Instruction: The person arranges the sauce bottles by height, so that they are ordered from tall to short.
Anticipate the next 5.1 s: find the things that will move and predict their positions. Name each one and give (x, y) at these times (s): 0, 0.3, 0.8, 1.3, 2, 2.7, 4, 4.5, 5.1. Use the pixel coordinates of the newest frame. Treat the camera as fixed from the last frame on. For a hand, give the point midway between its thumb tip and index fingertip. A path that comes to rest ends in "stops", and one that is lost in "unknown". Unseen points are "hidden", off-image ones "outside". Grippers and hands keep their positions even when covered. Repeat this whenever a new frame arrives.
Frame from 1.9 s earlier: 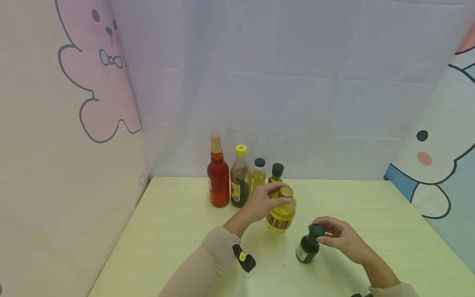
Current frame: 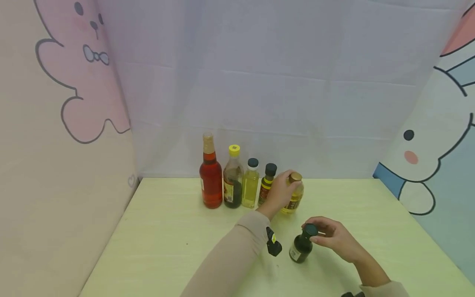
small dark green bottle: (302, 245) (302, 245) (301, 244) (301, 245) (302, 245) (305, 238) (308, 210) (306, 203) (306, 199)
right hand: (308, 231) (307, 231) (307, 230) (307, 231) (306, 230) (311, 221) (314, 191) (312, 185) (311, 181)

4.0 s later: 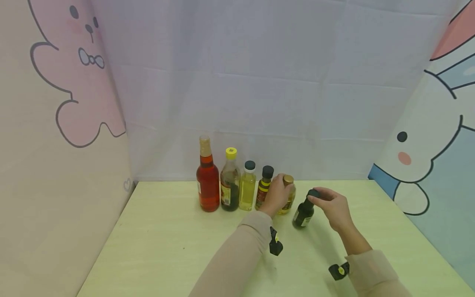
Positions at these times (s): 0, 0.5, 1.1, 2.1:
small dark green bottle: (305, 211) (303, 204) (303, 201) (302, 199)
right hand: (311, 193) (309, 186) (307, 183) (305, 182)

